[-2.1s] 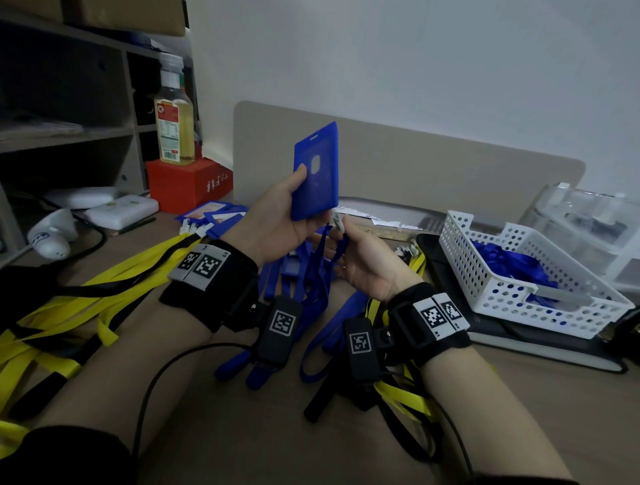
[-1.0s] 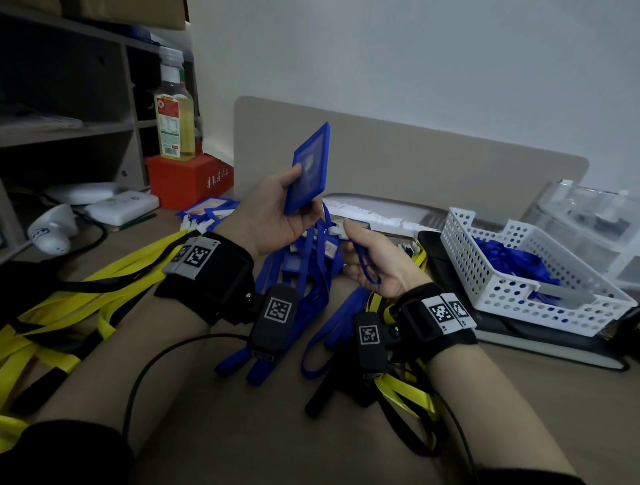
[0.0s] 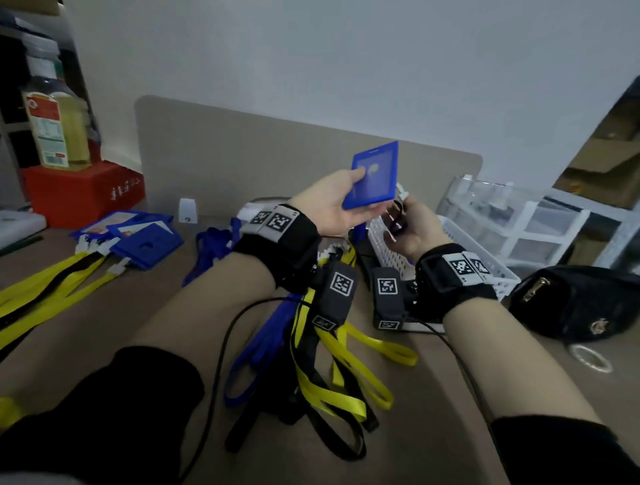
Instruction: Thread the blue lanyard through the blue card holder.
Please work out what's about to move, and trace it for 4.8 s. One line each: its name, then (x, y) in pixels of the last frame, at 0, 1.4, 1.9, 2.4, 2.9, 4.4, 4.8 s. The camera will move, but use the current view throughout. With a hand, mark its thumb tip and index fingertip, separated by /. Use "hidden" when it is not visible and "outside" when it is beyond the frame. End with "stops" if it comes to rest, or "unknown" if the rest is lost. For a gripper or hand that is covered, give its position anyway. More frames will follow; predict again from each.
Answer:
blue card holder: (373, 175) (334, 193) (293, 222) (293, 232) (301, 242) (303, 249) (302, 249)
black lanyard with white clip: hidden hidden hidden (343, 269) (346, 258) stops
left hand: (362, 175)/(366, 185) (327, 188)/(333, 190) (287, 216)/(291, 220) (288, 226)/(291, 227) (292, 236)/(291, 216) (294, 241)/(306, 227) (308, 237)/(312, 235)
right hand: (402, 197)/(390, 198) (379, 196)/(383, 194) (324, 245)/(327, 245) (344, 232)/(348, 238) (337, 226)/(339, 241) (352, 195)/(353, 205) (340, 183)/(339, 193)

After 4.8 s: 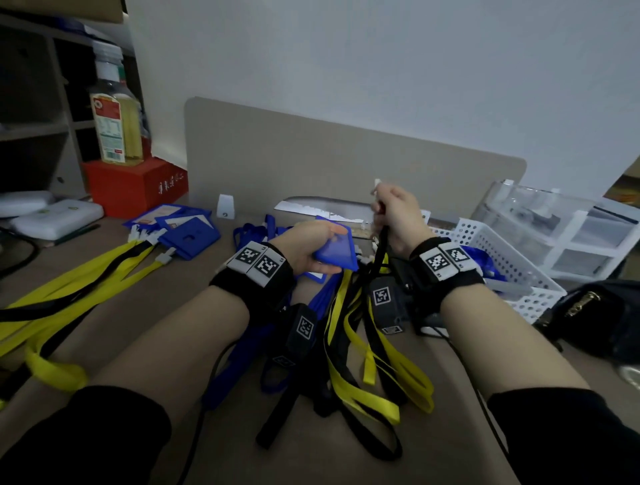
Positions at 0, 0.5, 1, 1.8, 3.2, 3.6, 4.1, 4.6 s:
blue card holder: (338, 247) (325, 261) (324, 267) (321, 255) (324, 265) (326, 264) (324, 250) (314, 246)
black lanyard with white clip: (380, 255) (348, 290) (347, 300) (350, 293) (346, 283) (347, 284) (343, 275) (336, 272)
left hand: (344, 235)/(347, 234) (336, 240)/(341, 244) (335, 246)/(341, 249) (330, 238)/(328, 237) (327, 237)/(325, 250) (329, 238)/(327, 249) (322, 239)/(333, 235) (313, 232)/(311, 251)
right hand: (378, 184)/(377, 193) (344, 234)/(343, 238) (340, 242)/(337, 246) (332, 237)/(324, 244) (339, 239)/(340, 236) (345, 240)/(344, 242) (352, 222)/(342, 236) (324, 230)/(328, 248)

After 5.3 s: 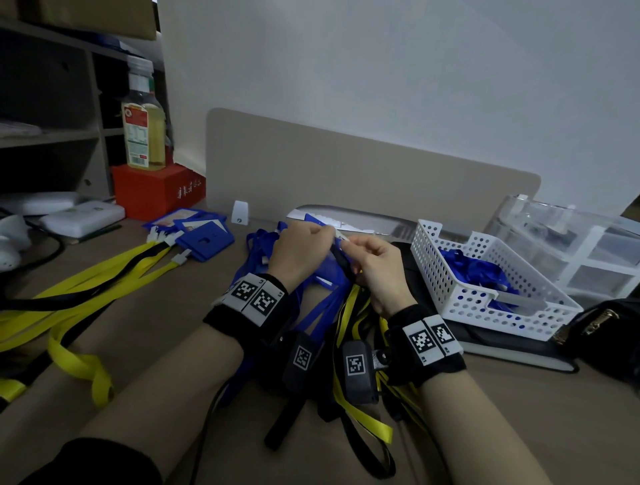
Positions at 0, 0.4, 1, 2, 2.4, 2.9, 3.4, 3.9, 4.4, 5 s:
blue card holder: (328, 255) (330, 257) (333, 259) (335, 266) (336, 266) (338, 268) (344, 273) (327, 253) (324, 246) (320, 272)
black lanyard with white clip: (347, 272) (356, 282) (359, 284) (363, 291) (365, 289) (367, 290) (370, 292) (367, 279) (371, 277) (367, 290)
left hand: (328, 230)/(318, 248) (333, 222)/(329, 241) (334, 222)/(327, 244) (335, 219)/(333, 249) (335, 219)/(337, 249) (344, 222)/(340, 248) (348, 227)/(352, 250) (325, 213)/(329, 244) (334, 215)/(319, 233) (343, 250)/(321, 265)
right hand: (343, 242)/(341, 245) (343, 239)/(342, 236) (345, 239)/(347, 239) (349, 242)/(345, 235) (349, 242)/(344, 236) (353, 239)/(349, 236) (357, 238)/(349, 235) (360, 236)/(352, 236) (369, 231)/(364, 232) (354, 244)/(347, 243)

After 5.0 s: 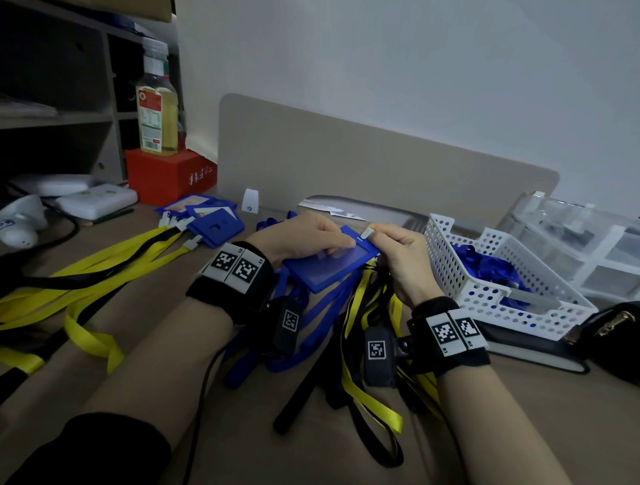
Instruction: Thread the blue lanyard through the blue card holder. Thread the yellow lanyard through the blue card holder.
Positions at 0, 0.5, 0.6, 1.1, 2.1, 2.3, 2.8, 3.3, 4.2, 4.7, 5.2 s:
blue card holder: (331, 262) (329, 265) (330, 265) (332, 268) (340, 175) (310, 156) (228, 156) (210, 201) (191, 195) (198, 196) (198, 196)
black lanyard with white clip: (378, 282) (366, 297) (367, 297) (363, 299) (340, 243) (299, 253) (132, 205) (72, 240) (116, 216) (116, 238) (117, 259)
left hand: (355, 240)/(333, 254) (346, 245)/(331, 255) (347, 244)/(332, 255) (356, 245)/(336, 259) (329, 176)/(351, 188) (323, 186)/(338, 213) (165, 187)/(156, 211) (46, 250)/(49, 272) (138, 240)/(140, 248) (202, 203)/(205, 212) (321, 231)/(323, 238)
right hand: (366, 235)/(360, 233) (360, 237)/(352, 228) (359, 237)/(351, 229) (359, 230)/(349, 250) (358, 189)/(348, 197) (321, 173)/(315, 184) (237, 167)/(239, 175) (213, 206)/(214, 211) (201, 202)/(200, 218) (216, 193)/(216, 200) (332, 222)/(332, 231)

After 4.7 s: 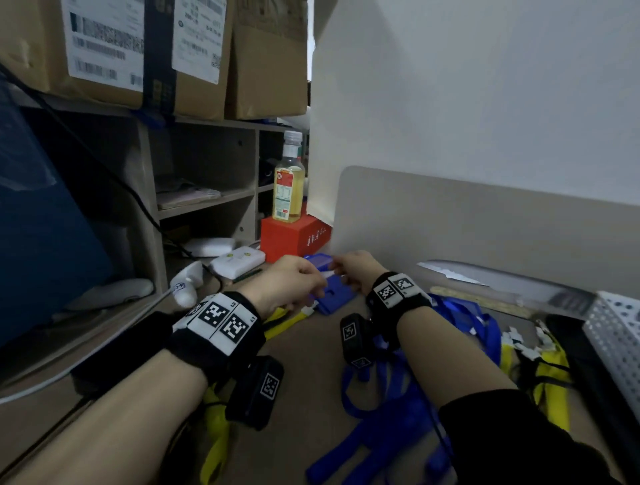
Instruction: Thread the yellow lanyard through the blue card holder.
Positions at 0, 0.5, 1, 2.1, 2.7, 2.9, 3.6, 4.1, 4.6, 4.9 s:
black lanyard with white clip: (256, 325) (254, 348) stops
blue card holder with white card: (451, 345) (451, 345) (457, 352) (491, 304) (473, 303) (473, 306) (481, 280) (456, 275) (469, 267) (451, 283)
blue lanyard: hidden hidden (420, 377) (425, 365) (426, 369) (428, 373) (437, 368) (429, 363) (438, 352) (450, 342)
left hand: (322, 279)/(324, 287) (447, 316)/(450, 325) (454, 349)/(448, 346) (434, 281)/(436, 303) (424, 267)/(444, 292) (426, 280)/(436, 294) (455, 269)/(474, 289) (440, 256)/(463, 272) (446, 245)/(467, 267) (441, 257)/(449, 283)
right hand: (331, 260)/(331, 268) (455, 298)/(457, 312) (450, 356)/(459, 345) (508, 309)/(507, 311) (489, 309)/(481, 308) (491, 308)/(479, 305) (495, 289)/(493, 300) (441, 322)/(433, 313) (456, 311)/(452, 323) (511, 300)/(490, 305)

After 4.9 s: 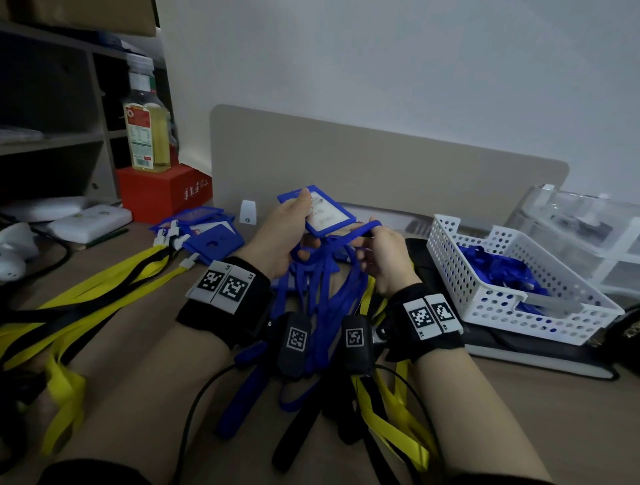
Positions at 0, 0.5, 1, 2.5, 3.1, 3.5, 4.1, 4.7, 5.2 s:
blue card holder with white card: (318, 210) (305, 219) (299, 209) (381, 245) (387, 255) (387, 256) (355, 241) (341, 243) (336, 260)
blue lanyard: (322, 265) (326, 254) (329, 265) (478, 265) (443, 256) (473, 252) (485, 261) (498, 270) (498, 270)
left hand: (308, 188)/(316, 211) (296, 195)/(304, 219) (285, 187)/(301, 209) (378, 239)/(379, 218) (383, 246)/(379, 224) (382, 248)/(378, 226) (352, 243)/(340, 218) (336, 241)/(336, 226) (328, 257)/(327, 219)
right hand: (370, 223)/(354, 229) (382, 223)/(350, 223) (360, 222)/(344, 246) (495, 252)/(505, 247) (445, 261)/(445, 246) (482, 217)/(473, 235) (428, 222)/(424, 212) (381, 275)/(395, 269) (385, 280)/(394, 274)

